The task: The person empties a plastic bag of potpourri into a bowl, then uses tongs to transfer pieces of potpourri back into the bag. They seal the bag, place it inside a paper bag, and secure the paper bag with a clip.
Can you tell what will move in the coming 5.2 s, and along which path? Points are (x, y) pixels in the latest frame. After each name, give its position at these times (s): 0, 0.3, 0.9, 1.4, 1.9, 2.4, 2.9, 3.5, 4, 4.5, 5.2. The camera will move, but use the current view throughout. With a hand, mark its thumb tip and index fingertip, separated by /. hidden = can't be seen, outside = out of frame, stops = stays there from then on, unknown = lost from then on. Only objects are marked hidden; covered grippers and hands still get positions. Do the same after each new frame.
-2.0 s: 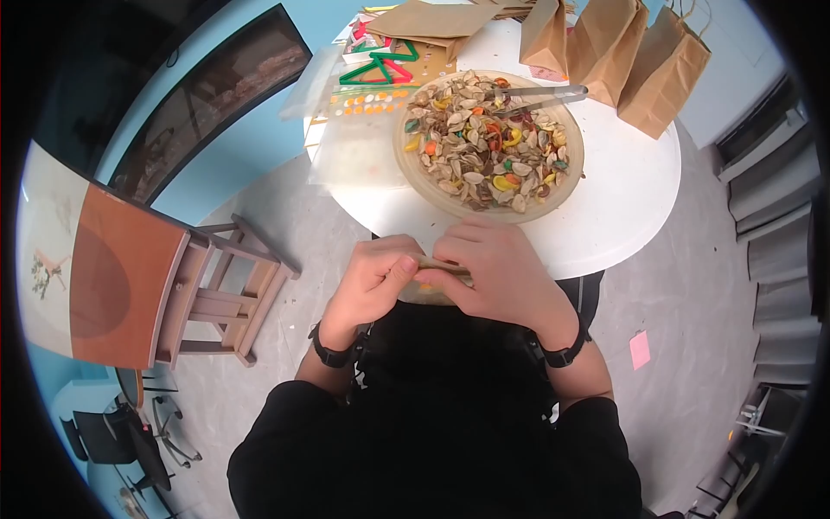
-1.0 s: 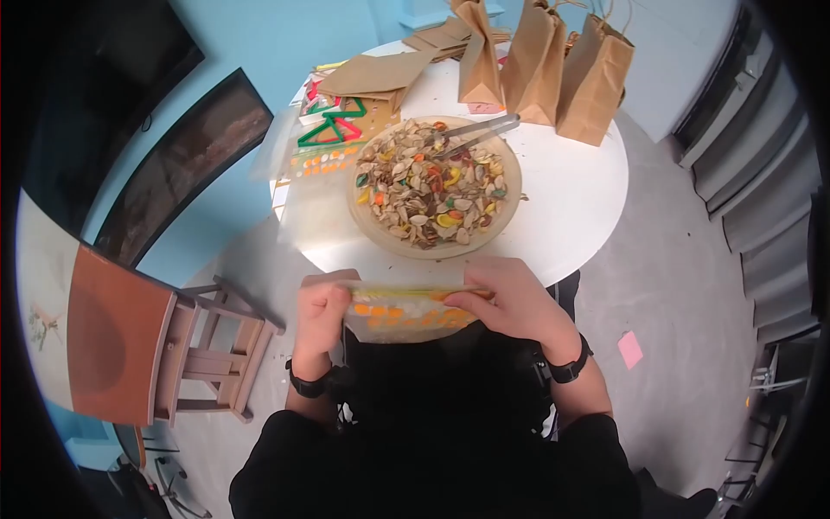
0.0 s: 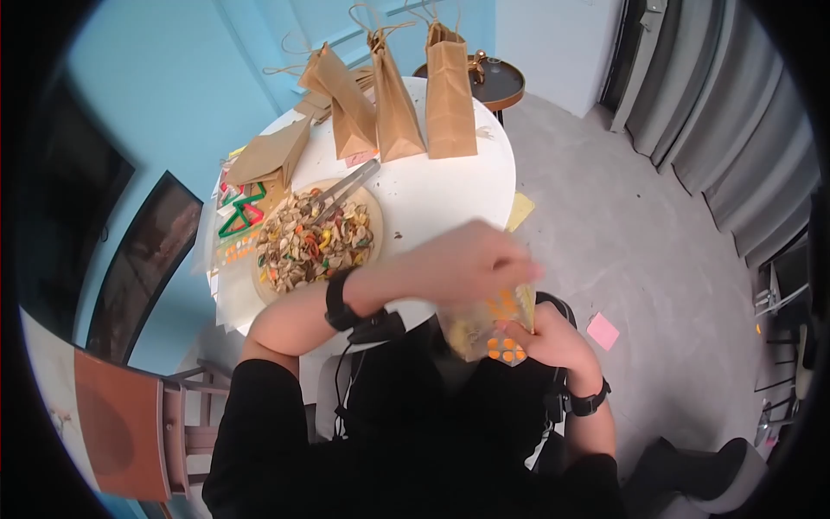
clear zip bag with orange dots: (490, 318) (564, 320) (591, 337) (720, 305) (569, 211) (528, 212) (545, 249) (510, 284) hidden hidden hidden
brown paper bag with handles: (449, 95) (450, 100) (460, 92) (532, 154) (486, 251) (477, 236) (505, 272) (506, 234) (496, 245) (405, 348) (278, 410)
left hand: (524, 273)/(502, 276) (451, 25)/(433, 24) (460, 48)/(457, 50) (488, 129)/(509, 108) (434, 199)/(455, 186) (414, 191)/(425, 161) (432, 211)/(457, 185) (440, 236)/(454, 183) (486, 329)/(503, 260) (287, 372)/(294, 325) (207, 420)/(206, 409)
right hand: (504, 331)/(501, 322) (574, 323)/(561, 328) (600, 339)/(587, 342) (740, 342)/(736, 297) (587, 243)/(577, 249) (725, 303)/(661, 175) (771, 353)/(739, 203) (549, 373)/(591, 279) (475, 389)/(529, 305) (405, 325)/(401, 296) (248, 224)/(246, 226)

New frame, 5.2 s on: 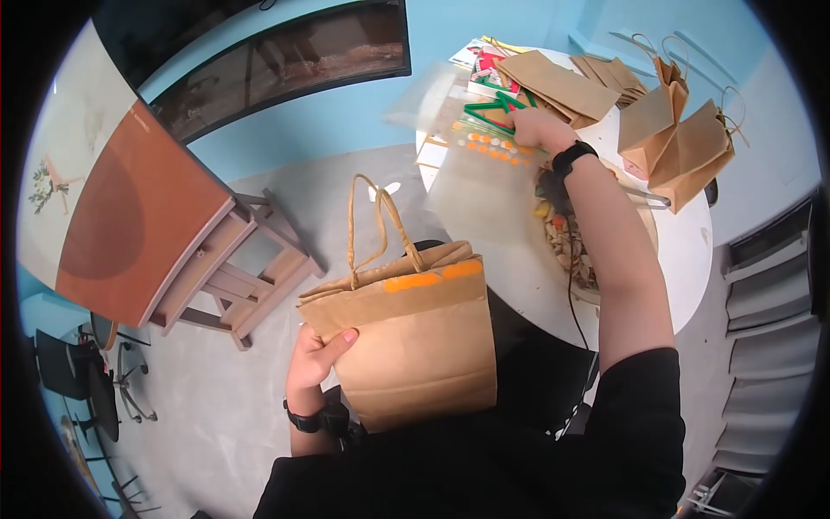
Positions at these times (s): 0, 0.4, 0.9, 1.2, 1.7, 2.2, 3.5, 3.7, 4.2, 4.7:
brown paper bag with handles: (412, 340) (388, 339) (498, 363) (609, 418) (721, 416) (742, 365) (747, 278) (749, 280) (742, 266) (742, 261)
green plastic sealing clip: (498, 109) (506, 99) (592, 357) (655, 403) (729, 400) (736, 369) (755, 266) (760, 273) (747, 232) (752, 236)
left hand: (352, 333)/(356, 315) (322, 309)/(329, 297) (433, 332)/(441, 313) (563, 383)/(569, 366) (667, 380)/(676, 367) (676, 322)/(687, 310) (586, 283)/(590, 288) (589, 284)/(592, 288) (598, 285)/(601, 289) (582, 281)/(588, 287)
right hand: (523, 134)/(511, 130) (519, 101)/(525, 102) (610, 375)/(614, 362) (643, 416)/(647, 396) (716, 404)/(718, 394) (719, 381)/(725, 375) (774, 268)/(775, 264) (774, 278)/(774, 271) (764, 231)/(765, 224) (722, 303)/(735, 303)

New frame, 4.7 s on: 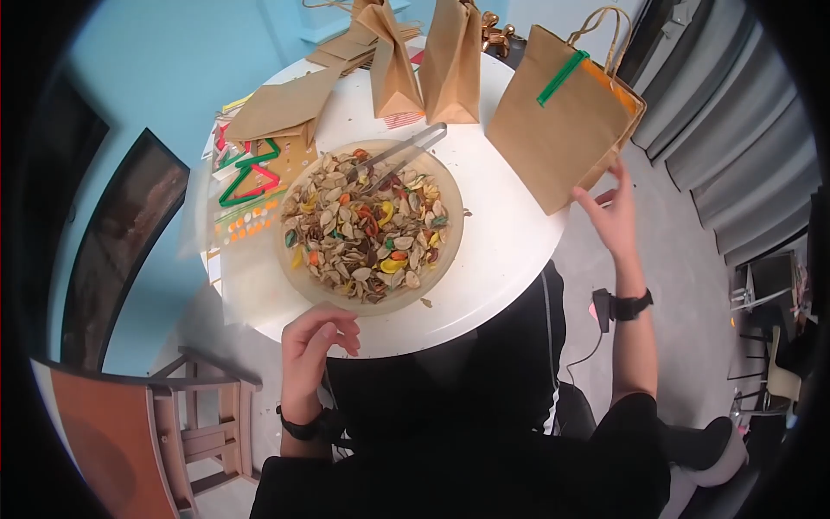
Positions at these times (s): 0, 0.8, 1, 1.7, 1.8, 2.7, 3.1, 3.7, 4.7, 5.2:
brown paper bag with handles: (565, 119) (543, 84) (536, 79) (528, 82) stops
green plastic sealing clip: (562, 78) (545, 35) (537, 27) (528, 21) stops
clear zip bag with orange dots: (255, 267) (255, 267) (255, 267) (255, 267) (255, 267) (264, 254) (265, 257) (264, 257) (332, 317) (256, 281)
left hand: (331, 324)/(351, 318) (286, 347)/(303, 339) (285, 351)/(301, 342) (251, 296)/(259, 286) (243, 262)/(242, 252) (258, 219)/(253, 206) (257, 220)/(253, 207) (254, 211)/(250, 208) (334, 383)/(329, 395) (172, 336)/(175, 297)
right hand: (582, 180)/(605, 164) (546, 129)/(559, 132) (538, 122)/(550, 130) (537, 182)/(534, 174) (534, 186)/(532, 177) (536, 189)/(529, 187) (535, 189)/(529, 187) (537, 191)/(529, 189) (382, 380)/(340, 314) (381, 261)/(353, 227)

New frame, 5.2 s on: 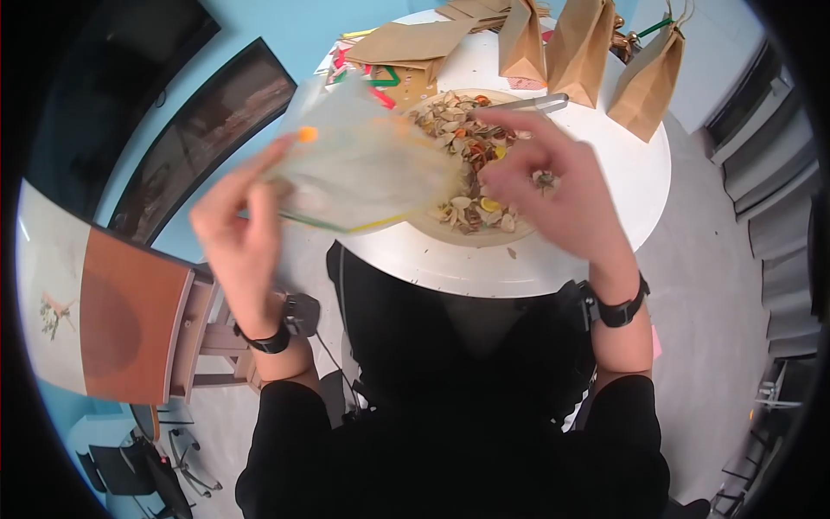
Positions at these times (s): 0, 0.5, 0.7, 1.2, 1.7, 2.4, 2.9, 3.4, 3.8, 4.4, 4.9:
clear zip bag with orange dots: (363, 166) (359, 105) (355, 108) (361, 106) (400, 104) (432, 107) (440, 110) (436, 104) stops
metal tongs: (525, 106) (522, 112) (519, 113) (528, 92) (554, 113) (559, 128) (556, 120) (562, 114) (553, 118) (537, 107) (556, 120)
left hand: (260, 180)/(280, 143) (318, 96)/(327, 101) (335, 97)/(340, 110) (342, 92)/(350, 109) (364, 90)/(369, 106) (393, 90)/(395, 109) (417, 96)/(415, 118) (409, 90)/(408, 110) (414, 92)/(412, 112) (417, 93)/(416, 112) (408, 88)/(408, 106)
right hand: (509, 163)/(492, 125) (558, 96)/(555, 110) (555, 91)/(545, 97) (539, 57)/(543, 57) (546, 95)/(560, 95) (551, 98)/(557, 110) (552, 91)/(553, 100) (563, 84)/(564, 100) (552, 86)/(559, 108) (560, 75)/(547, 84) (553, 87)/(556, 104)

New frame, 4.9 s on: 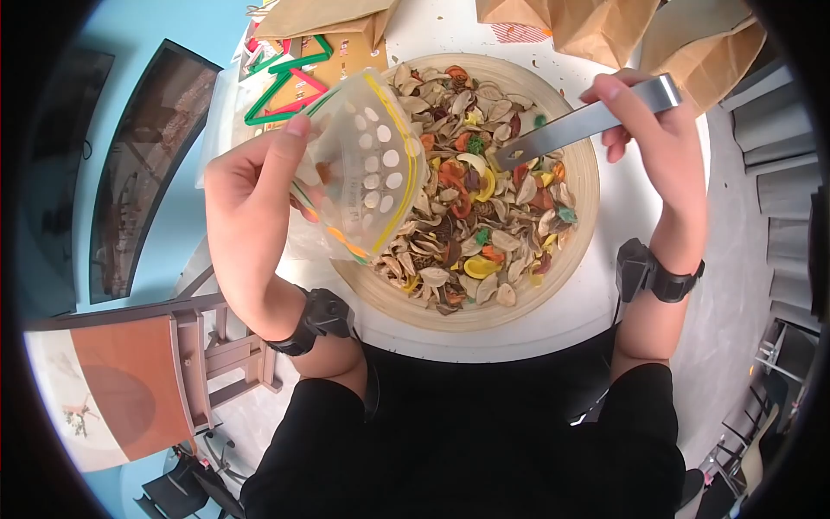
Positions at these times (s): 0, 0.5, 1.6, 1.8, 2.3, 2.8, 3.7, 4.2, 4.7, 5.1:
clear zip bag with orange dots: (357, 169) (362, 170) (360, 169) (361, 169) (363, 173) (357, 170) (286, 151) (165, 194) (325, 174) (335, 175)
metal tongs: (586, 122) (581, 119) (551, 121) (555, 125) (539, 141) (558, 110) (564, 91) (539, 106) (546, 110) (540, 128)
left hand: (304, 122)/(321, 139) (311, 122)/(326, 142) (309, 119)/(324, 136) (309, 121)/(326, 139) (312, 121)/(328, 142) (302, 117)/(318, 137) (200, 131)/(212, 115) (101, 224)/(104, 214) (268, 138)/(276, 142) (280, 134)/(291, 141)
right hand: (597, 79)/(594, 103) (585, 83)/(582, 102) (567, 85)/(569, 111) (565, 90)/(562, 111) (585, 106)/(549, 106) (581, 78)/(568, 91) (616, 63)/(583, 67) (563, 82)/(544, 83) (565, 96)/(553, 93) (549, 118)/(539, 112)

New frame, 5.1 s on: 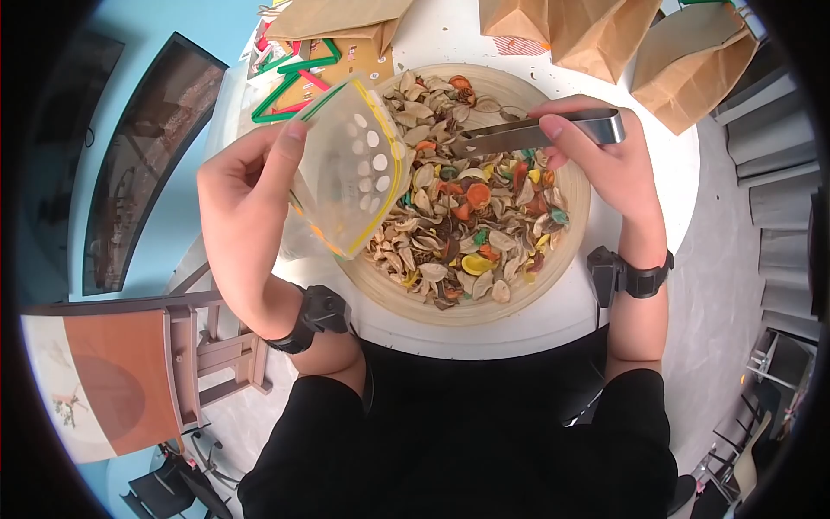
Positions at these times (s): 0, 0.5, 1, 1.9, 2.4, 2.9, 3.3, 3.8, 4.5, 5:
clear zip bag with orange dots: (348, 169) (352, 170) (186, 198) (280, 178) (353, 174) (350, 167) (365, 169) stops
metal tongs: (537, 134) (531, 105) (342, 111) (565, 105) (549, 112) (580, 116) (543, 131) (519, 129) (555, 135) (554, 111)
left hand: (299, 126)/(306, 135) (302, 125)/(309, 140) (125, 210)/(134, 198) (222, 164)/(218, 157) (327, 130)/(326, 141) (305, 127)/(313, 130) (330, 124)/(334, 128) (328, 127)/(336, 129) (325, 123)/(333, 129) (331, 127)/(340, 136)
right hand: (545, 125)/(536, 120) (604, 91)/(567, 83) (321, 123)/(344, 97) (600, 81)/(581, 94) (582, 91)/(561, 93) (615, 89)/(594, 98) (559, 110)/(547, 114) (580, 96)/(529, 89) (576, 106)/(562, 125) (604, 81)/(569, 90)

